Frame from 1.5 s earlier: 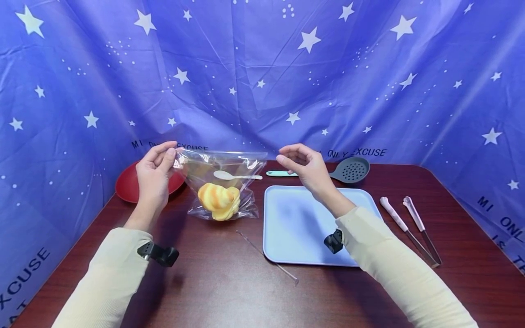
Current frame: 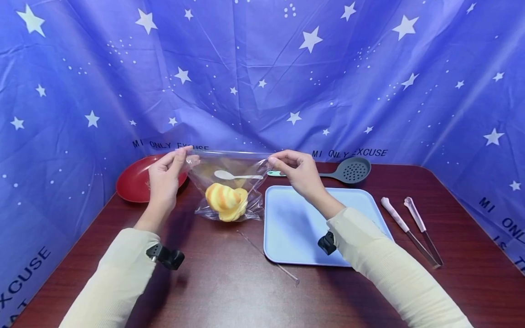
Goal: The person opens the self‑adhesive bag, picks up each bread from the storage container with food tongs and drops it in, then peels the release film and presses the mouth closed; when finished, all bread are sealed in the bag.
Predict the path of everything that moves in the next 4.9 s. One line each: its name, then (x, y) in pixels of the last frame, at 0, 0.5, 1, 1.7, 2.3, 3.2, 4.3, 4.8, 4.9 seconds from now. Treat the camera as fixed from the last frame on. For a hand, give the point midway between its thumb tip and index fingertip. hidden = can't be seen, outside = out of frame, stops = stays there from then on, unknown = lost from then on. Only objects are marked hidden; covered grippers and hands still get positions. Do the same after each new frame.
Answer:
left hand: (191, 147) (190, 145) (194, 148) (196, 145) (203, 150) (201, 148) (197, 146) (197, 151) (197, 153)
right hand: (273, 160) (277, 158) (266, 149) (199, 163) (210, 168) (251, 174) (278, 166) (277, 161) (277, 160)

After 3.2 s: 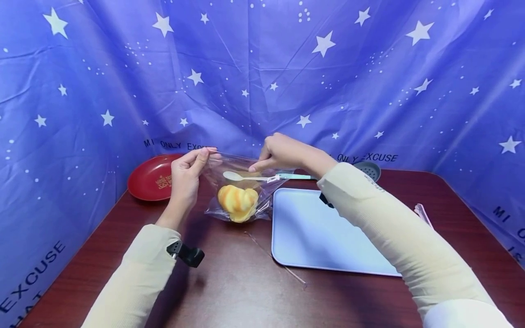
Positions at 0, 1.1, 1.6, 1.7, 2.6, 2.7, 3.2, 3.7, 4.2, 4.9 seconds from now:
clear plastic bag with bread rolls: (241, 188) (243, 186) (243, 188) (243, 188) (239, 181) (239, 184) (233, 209) (231, 216) stops
left hand: (214, 148) (210, 147) (210, 152) (209, 153) (200, 146) (197, 147) (191, 166) (203, 170) (204, 167) (206, 173)
right hand: (262, 175) (289, 169) (287, 164) (287, 163) (287, 153) (286, 154) (282, 180) (274, 178) (270, 173) (266, 188)

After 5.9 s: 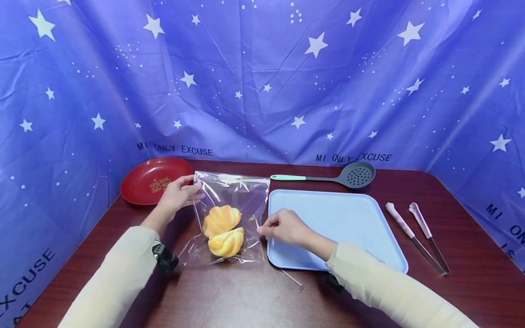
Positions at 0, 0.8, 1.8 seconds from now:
left hand: (200, 180) (203, 193) (208, 179)
right hand: (263, 235) (263, 273) (308, 219)

